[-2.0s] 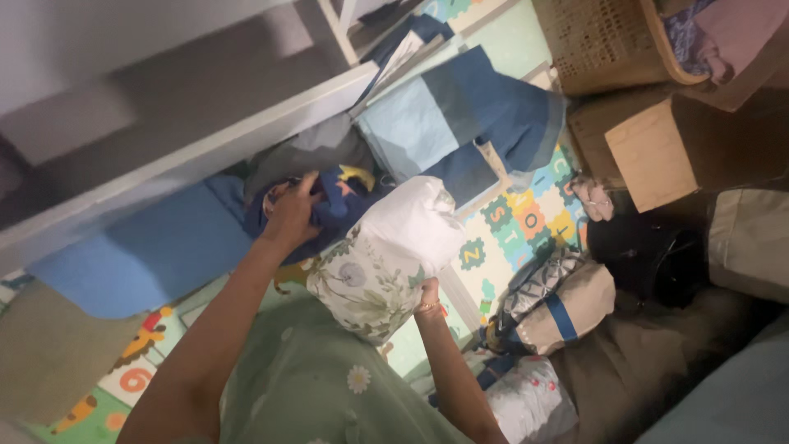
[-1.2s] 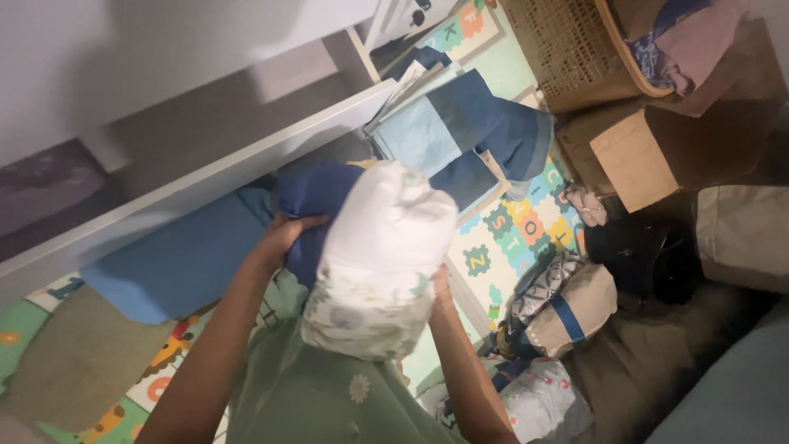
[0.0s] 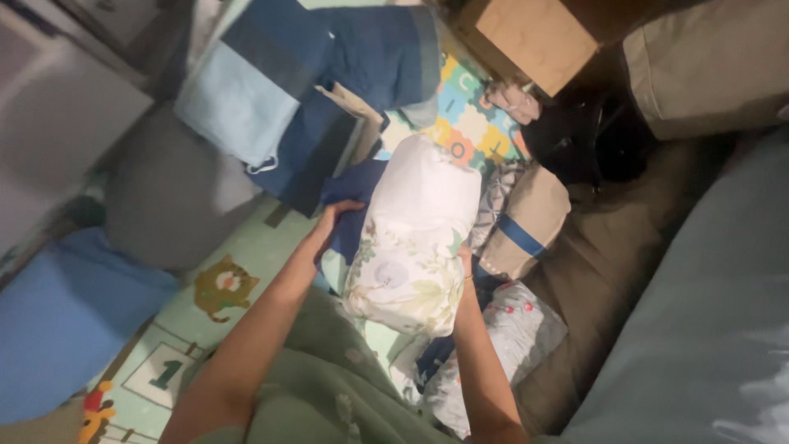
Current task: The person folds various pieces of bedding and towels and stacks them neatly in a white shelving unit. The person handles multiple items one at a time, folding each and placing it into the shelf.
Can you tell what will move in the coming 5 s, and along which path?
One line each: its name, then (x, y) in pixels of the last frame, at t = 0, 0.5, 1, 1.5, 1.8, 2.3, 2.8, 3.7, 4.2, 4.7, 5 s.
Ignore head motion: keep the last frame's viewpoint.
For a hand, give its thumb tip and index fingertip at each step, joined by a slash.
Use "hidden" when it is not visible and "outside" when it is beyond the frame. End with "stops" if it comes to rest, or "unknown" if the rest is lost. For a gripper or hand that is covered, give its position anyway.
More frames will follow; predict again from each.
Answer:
white floral sheet bundle: (413, 237) (468, 194) (432, 188) (431, 181) (412, 175) stops
dark blue patterned sheet bundle: (348, 210) (432, 147) (401, 131) stops
light blue and navy folded cloth: (253, 80) (253, 80) (253, 80) (253, 80) (253, 80) (254, 59) (232, 85) (50, 198) (11, 223) (66, 193) (65, 173)
white drawer: (55, 123) (55, 123) (55, 123) (55, 123) (55, 123) (55, 123) (55, 123) (55, 123) outside outside (9, 301)
left hand: (357, 205)/(370, 214) (424, 150)/(434, 153) (406, 193)/(382, 171) (399, 209)/(398, 180) (336, 188)/(337, 173) (223, 220)/(217, 200) (207, 231)/(197, 217) outside outside (13, 207)/(38, 205) (12, 191)/(18, 174)
right hand: (451, 243)/(418, 232) (490, 213)/(479, 206) (446, 205)/(441, 203) (446, 191)/(469, 163) (355, 149)/(360, 135) (270, 99)/(285, 98) (260, 88)/(261, 80) (127, 164)/(115, 144) (65, 120)/(87, 115) (127, 160)/(145, 149) (101, 136)/(164, 141)

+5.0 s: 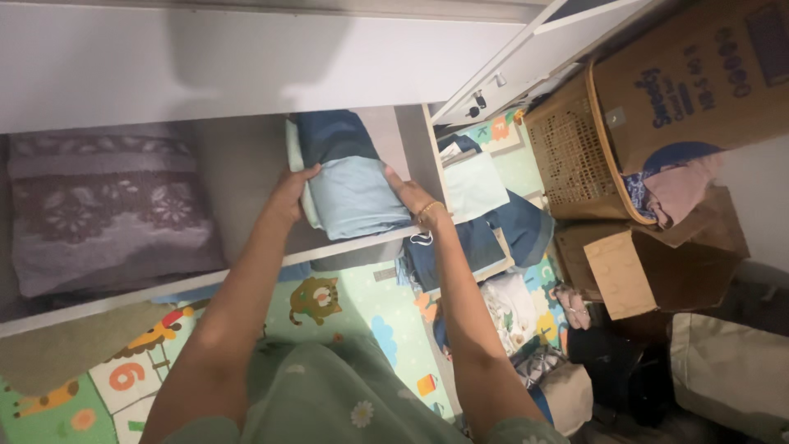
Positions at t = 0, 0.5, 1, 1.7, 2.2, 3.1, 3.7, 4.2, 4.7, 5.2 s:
light blue and navy folded cloth: (348, 175) (349, 178) (352, 181) (357, 171) (361, 167) (382, 144) (378, 142) (405, 133) stops
left hand: (320, 166)/(318, 159) (314, 185)/(302, 153) (305, 187)/(304, 159) (311, 187)/(307, 162) (313, 189)/(313, 164) (344, 150)/(329, 124) (353, 188)/(343, 152) (423, 200)/(415, 156) (457, 208)/(457, 183) (452, 203)/(456, 181)
right hand: (387, 172)/(396, 192) (379, 190)/(390, 170) (374, 185)/(390, 169) (380, 187)/(385, 166) (381, 168)/(380, 160) (366, 203)/(359, 168) (363, 191)/(356, 156) (419, 154)/(419, 132) (460, 199)/(480, 204) (455, 201)/(454, 204)

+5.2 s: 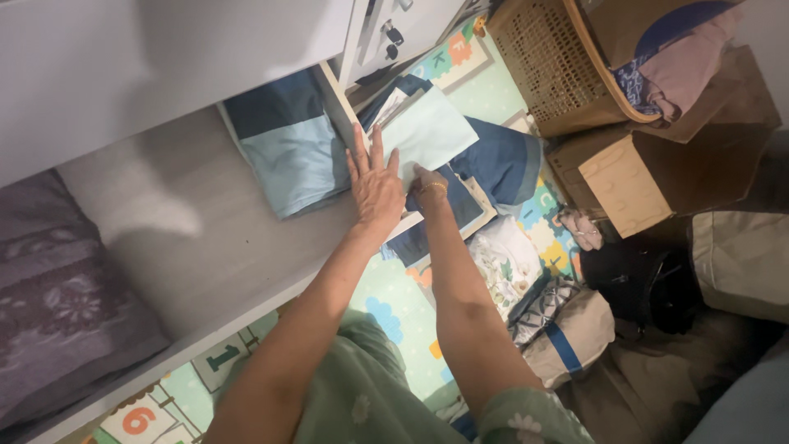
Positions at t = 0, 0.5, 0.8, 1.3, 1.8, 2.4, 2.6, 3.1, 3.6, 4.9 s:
pale mint folded cloth: (425, 133) (427, 134) (413, 126) (307, 186) (287, 145) (280, 143) (284, 146) (279, 146) (285, 151) (285, 151)
left hand: (395, 181)/(394, 153) (395, 172)/(387, 138) (310, 129)/(355, 118) (285, 177)/(289, 159) (261, 143)/(231, 109) (286, 159)/(272, 128) (287, 159)/(276, 131) (300, 211)/(273, 170) (297, 235)/(274, 189) (439, 255)/(444, 223)
right hand: (417, 163)/(418, 166) (457, 132)/(453, 128) (471, 128)/(441, 113) (335, 182)/(332, 152) (317, 128)/(315, 84) (280, 158)/(276, 123) (283, 159)/(282, 125) (280, 191)/(280, 147) (292, 230)/(275, 180) (455, 232)/(486, 227)

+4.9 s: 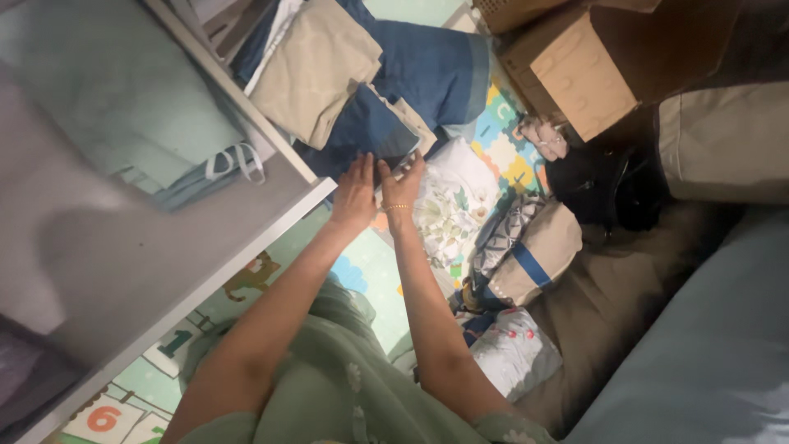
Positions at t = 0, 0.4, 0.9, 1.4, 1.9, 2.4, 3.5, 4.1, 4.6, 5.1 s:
navy folded cloth with pale edge: (364, 133) (363, 135) (411, 142) (193, 179) (3, 198) (30, 190) (12, 171) (12, 159) (25, 154) (25, 154)
left hand: (370, 191)/(367, 154) (365, 190)/(361, 150) (399, 178)/(375, 140) (186, 236)/(179, 200) (35, 229)/outside (72, 233)/(9, 204) (97, 230)/(33, 195) (117, 198)/(76, 164) (290, 166)/(283, 124) (395, 194)/(393, 164)
right hand: (382, 162)/(417, 149) (372, 161)/(378, 158) (427, 152)/(434, 141) (255, 147)/(252, 139) (67, 202)/(46, 122) (107, 241)/(61, 216) (83, 222)/(32, 181) (134, 215)/(99, 172) (288, 151)/(290, 112) (392, 155)/(412, 144)

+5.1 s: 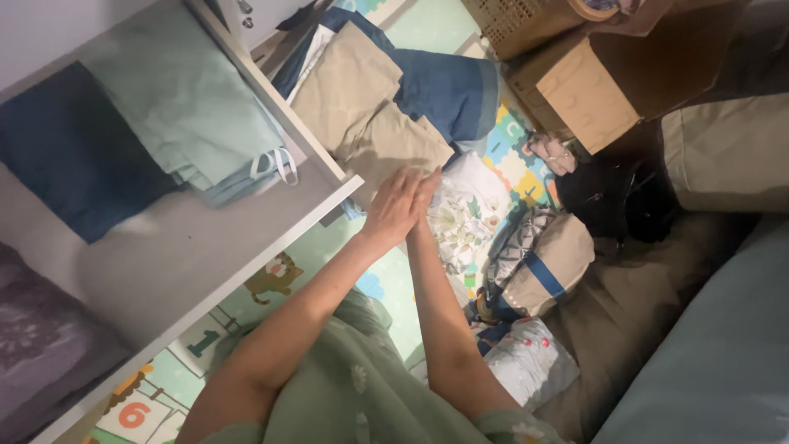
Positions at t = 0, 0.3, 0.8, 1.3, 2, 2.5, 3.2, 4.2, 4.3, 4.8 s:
white drawer: (117, 234) (117, 234) (117, 234) (117, 234) (117, 234) (117, 234) (117, 234) (35, 267) (14, 266) outside
beige folded cloth: (394, 150) (397, 152) (406, 145) (452, 81) (167, 215) (93, 253) (50, 184) outside stops
left hand: (419, 195)/(417, 168) (408, 209)/(405, 178) (408, 204)/(402, 171) (333, 175)/(338, 154) (59, 229)/(133, 185) outside/(54, 231) (85, 216)/(6, 199) (89, 346)/(62, 320) (53, 342)/(34, 323) (32, 368)/outside
right hand: (412, 164)/(431, 155) (416, 168)/(420, 167) (418, 157)/(416, 162) (504, 86)/(503, 46) (200, 182)/(193, 163) (129, 205)/(145, 175) (75, 156)/(12, 113) (27, 314)/(8, 282) (9, 318)/outside outside

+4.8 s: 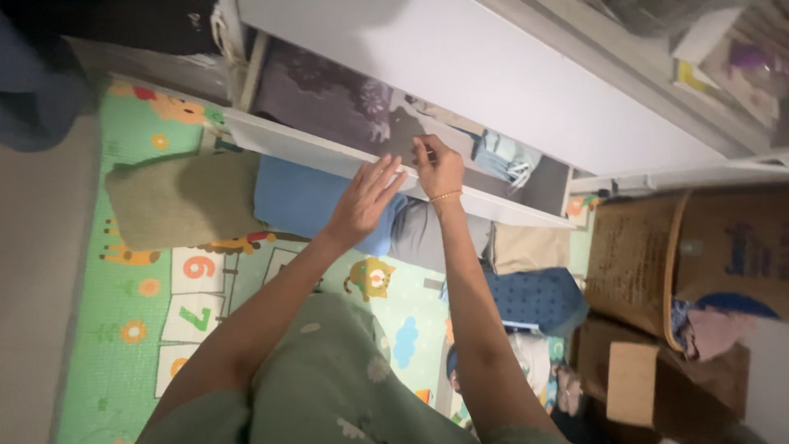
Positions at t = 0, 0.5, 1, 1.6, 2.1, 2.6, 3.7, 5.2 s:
white drawer: (401, 138) (380, 120) (380, 120) (380, 120) (380, 120) (380, 120) (368, 112) (410, 184)
blue folded towel: (314, 201) (314, 201) (318, 183) (313, 167) (323, 178) (303, 176) (442, 198) (390, 142)
left hand: (375, 195)/(401, 171) (276, 222)/(250, 204) (299, 206)/(280, 213) (282, 174)/(247, 151) (312, 230)/(308, 205) (253, 206)/(262, 213) (370, 133)/(373, 121) (333, 136)/(336, 124)
right hand: (418, 139)/(417, 139) (397, 118)/(399, 125) (405, 113)/(407, 114) (331, 225)/(325, 185) (342, 222)/(330, 181) (310, 216)/(304, 181) (476, 204)/(463, 190) (423, 131)/(404, 131)

